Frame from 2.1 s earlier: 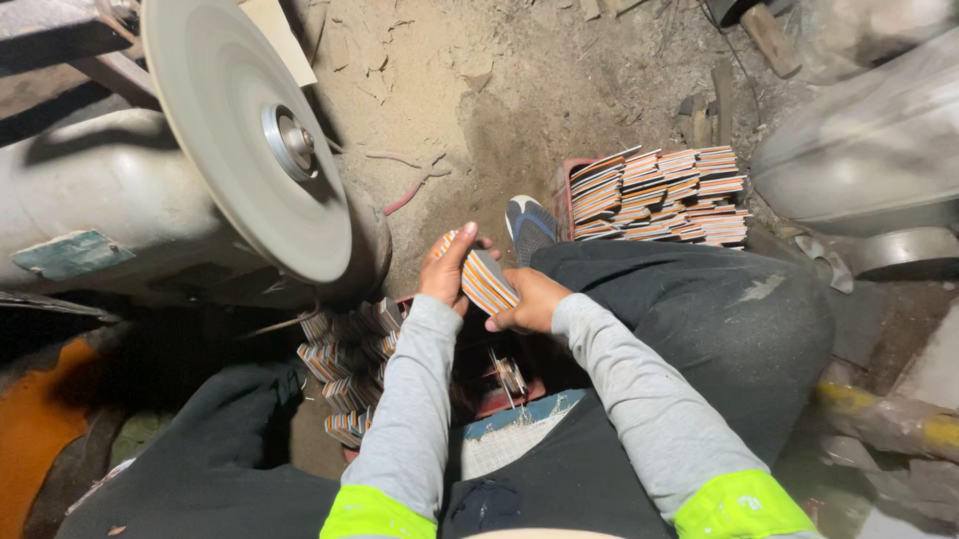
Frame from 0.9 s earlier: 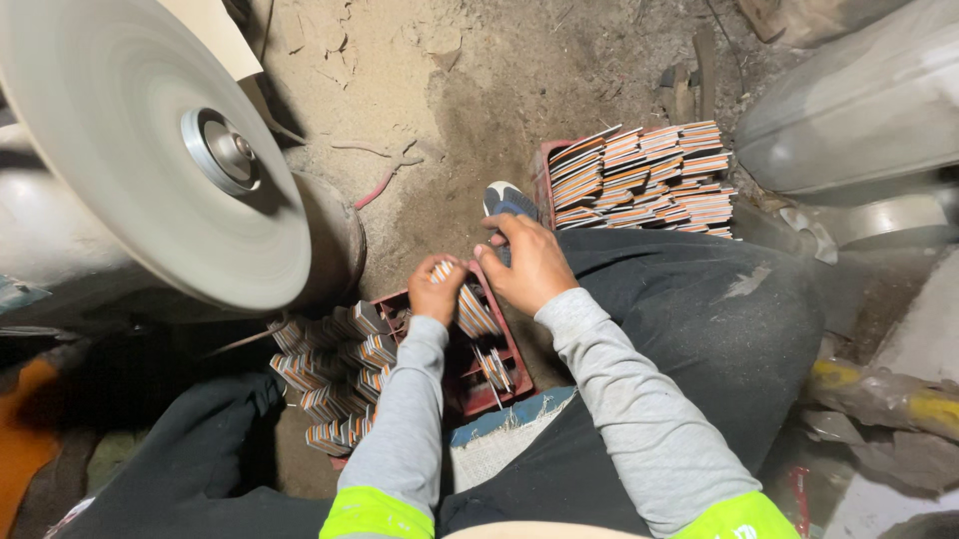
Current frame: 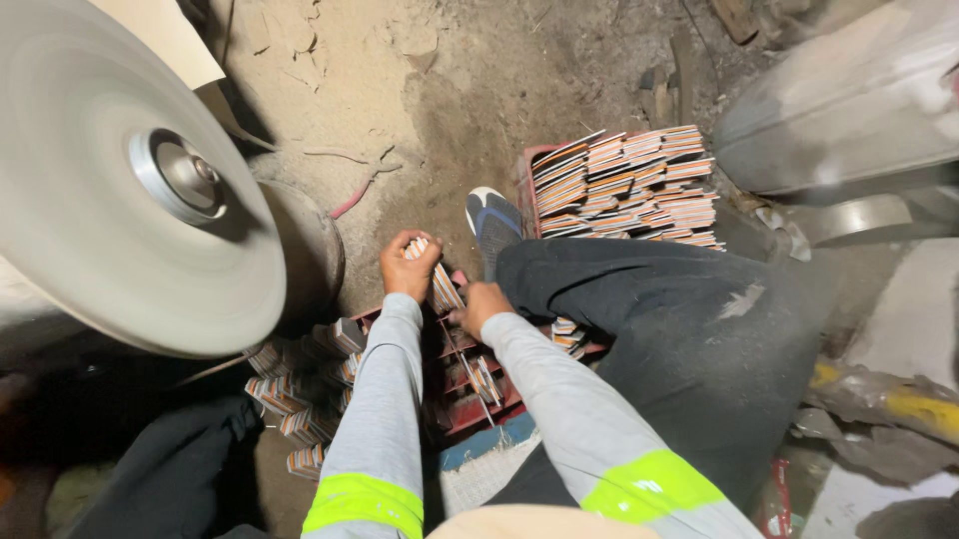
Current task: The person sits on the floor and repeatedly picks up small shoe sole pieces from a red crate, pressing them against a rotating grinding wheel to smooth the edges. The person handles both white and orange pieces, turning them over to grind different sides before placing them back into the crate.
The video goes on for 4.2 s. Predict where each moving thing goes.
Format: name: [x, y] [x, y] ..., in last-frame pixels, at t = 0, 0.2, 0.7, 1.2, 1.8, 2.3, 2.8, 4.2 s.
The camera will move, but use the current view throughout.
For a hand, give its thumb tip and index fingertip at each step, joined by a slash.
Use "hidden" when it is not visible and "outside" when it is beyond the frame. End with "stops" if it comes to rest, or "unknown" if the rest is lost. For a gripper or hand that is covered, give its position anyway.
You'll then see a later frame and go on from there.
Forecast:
striped stack of sole pieces: [436, 277] [446, 273] [436, 264] [458, 279] stops
striped stack of sole pieces: [482, 380] [482, 380] [482, 380] [482, 380] [443, 410] [445, 418] [444, 419] [432, 404]
left hand: [439, 242]/[431, 240] [454, 247]/[446, 245] [458, 262]/[418, 232] [344, 418]/[332, 394] [402, 441]/[405, 420] [418, 426]/[415, 418] [419, 439]/[410, 422] [411, 426]/[405, 398]
right hand: [456, 311]/[468, 296] [458, 308]/[466, 294] [467, 288]/[477, 276] [454, 392]/[439, 357] [460, 434]/[430, 384] [454, 453]/[436, 399] [451, 447]/[429, 399] [429, 448]/[407, 402]

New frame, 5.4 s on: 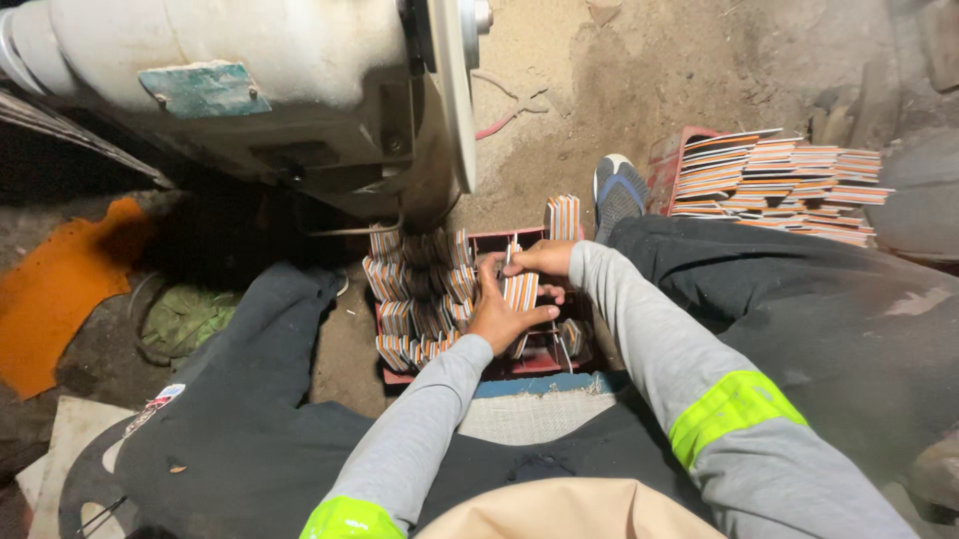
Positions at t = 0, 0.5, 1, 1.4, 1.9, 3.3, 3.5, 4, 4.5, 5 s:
striped stack of sole pieces: [520, 295] [493, 324] [500, 391] [512, 400] [483, 478] [484, 395] [501, 319] [494, 292] [490, 311] [531, 358]
white sole piece: hidden hidden hidden hidden hidden hidden [517, 289] [497, 278] [490, 287] [510, 228]
left hand: [553, 312]/[497, 254] [502, 284]/[502, 277] [469, 334]/[506, 322] [486, 316]/[494, 296] [435, 329]/[460, 323] [420, 289]/[463, 305] [436, 285]/[420, 266] [466, 301]/[458, 284] [461, 301]/[454, 287] [484, 363]/[443, 308]
right hand: [508, 271]/[525, 291] [494, 358]/[506, 316] [503, 436]/[500, 363] [517, 448]/[508, 382] [506, 499]/[491, 450] [493, 459]/[500, 398] [499, 371]/[520, 323] [512, 334]/[517, 305] [500, 345]/[513, 307] [502, 282]/[518, 258]

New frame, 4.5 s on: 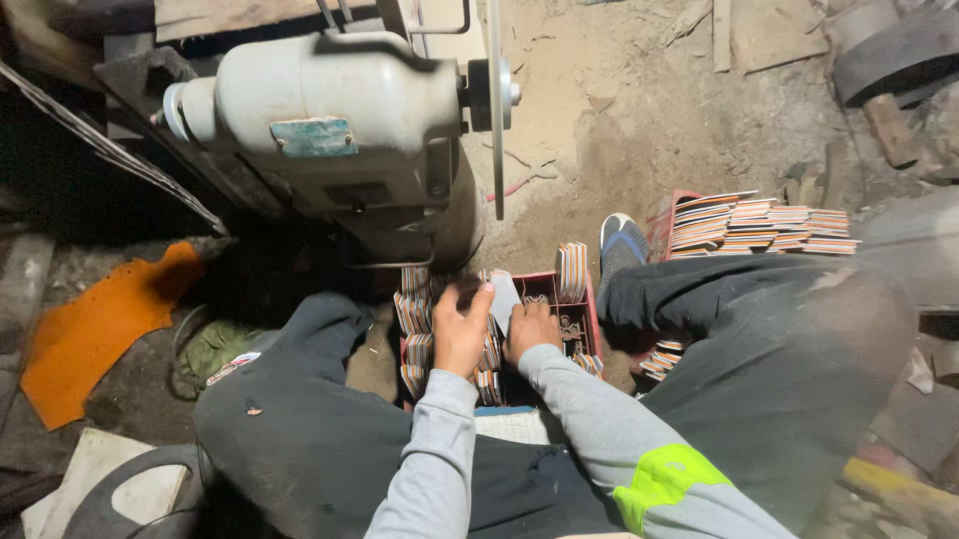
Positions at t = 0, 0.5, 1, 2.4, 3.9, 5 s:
striped stack of sole pieces: [505, 308] [540, 328] stops
white sole piece: [503, 298] [523, 244] [539, 219] [512, 212] [530, 221] [530, 240]
left hand: [488, 287]/[482, 280] [506, 323]/[478, 285] [549, 298]/[548, 267] [528, 278]/[518, 253] [540, 293]/[537, 258] [522, 315]/[510, 275]
right hand: [510, 346]/[521, 315] [516, 284]/[528, 268] [545, 269]/[542, 249] [537, 244]/[519, 194] [552, 236]/[534, 191] [559, 246]/[538, 226]

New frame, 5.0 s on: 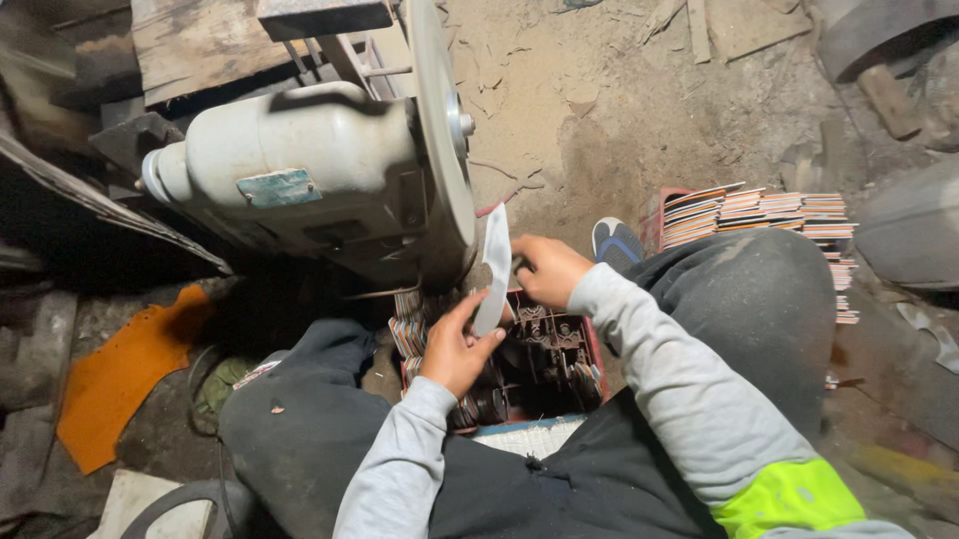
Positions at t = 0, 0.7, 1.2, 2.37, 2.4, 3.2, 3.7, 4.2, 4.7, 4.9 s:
white sole piece: [496, 268] [478, 236] [494, 259] [496, 299] [495, 299] [473, 231] [478, 263] [475, 237] [487, 278] [482, 260]
left hand: [497, 341]/[483, 302] [490, 278]/[492, 280] [500, 330]/[481, 296] [552, 352]/[527, 330] [553, 352]/[527, 329] [491, 268]/[499, 262] [499, 310]/[504, 299] [491, 276]/[497, 269] [507, 333]/[500, 316] [505, 315]/[499, 297]
right hand: [523, 272]/[502, 253] [494, 238]/[472, 189] [516, 273]/[497, 249] [524, 308]/[516, 282] [523, 297]/[515, 272] [501, 222]/[473, 196] [513, 255]/[478, 239] [501, 227]/[475, 200] [517, 264]/[497, 254] [509, 244]/[488, 233]

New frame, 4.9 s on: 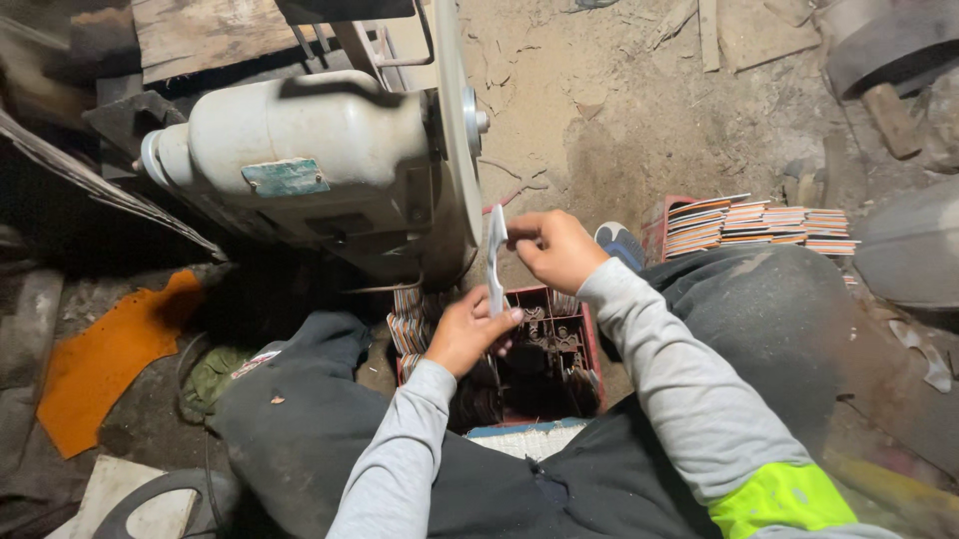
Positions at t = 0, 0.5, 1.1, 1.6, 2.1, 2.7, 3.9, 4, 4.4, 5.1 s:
white sole piece: [494, 259] [486, 240] [501, 265] [486, 241] [497, 293] [499, 242] [439, 328] [438, 329] [436, 327] [427, 310]
orange sole piece: hidden hidden hidden hidden hidden hidden [502, 312] [500, 314] [501, 312] [531, 316]
left hand: [515, 317]/[509, 298] [499, 297]/[506, 292] [524, 315]/[507, 288] [502, 297]/[504, 286] [492, 311]/[467, 285] [513, 307]/[505, 279] [458, 384]/[437, 366] [461, 386]/[434, 360] [461, 365]/[426, 350] [514, 336]/[538, 336]
right hand: [523, 245]/[501, 232] [513, 241]/[489, 211] [533, 247]/[512, 239] [516, 244]/[488, 213] [533, 281]/[521, 274] [518, 262]/[503, 226] [519, 313]/[529, 302] [516, 334]/[522, 315] [520, 347]/[517, 330] [548, 257]/[534, 254]

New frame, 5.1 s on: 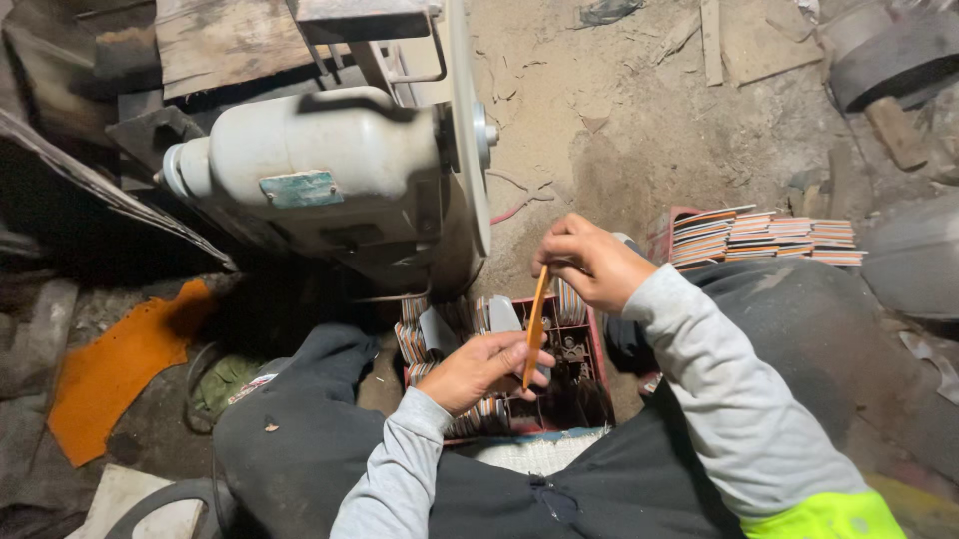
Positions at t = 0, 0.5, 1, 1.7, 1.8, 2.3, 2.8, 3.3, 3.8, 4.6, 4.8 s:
orange sole piece: [535, 326] [494, 246] [492, 252] [491, 241] [490, 244] [506, 261] [489, 238] [507, 262] [493, 233] [504, 252] [490, 229]
left hand: [518, 346]/[542, 347] [512, 301]/[511, 298] [512, 312]/[514, 303] [502, 299]/[503, 277] [505, 305]/[501, 279] [513, 319]/[488, 289] [505, 294]/[509, 293] [522, 326]/[516, 296] [508, 283]/[507, 289] [520, 308]/[523, 290] [505, 280]/[509, 268]
right hand: [552, 268]/[537, 265] [508, 244]/[501, 212] [516, 260]/[495, 224] [512, 236]/[492, 201] [513, 244]/[492, 209] [527, 262]/[507, 237] [510, 249]/[493, 209] [532, 263]/[510, 235] [512, 245]/[491, 205] [525, 267]/[503, 226] [510, 253]/[489, 199]

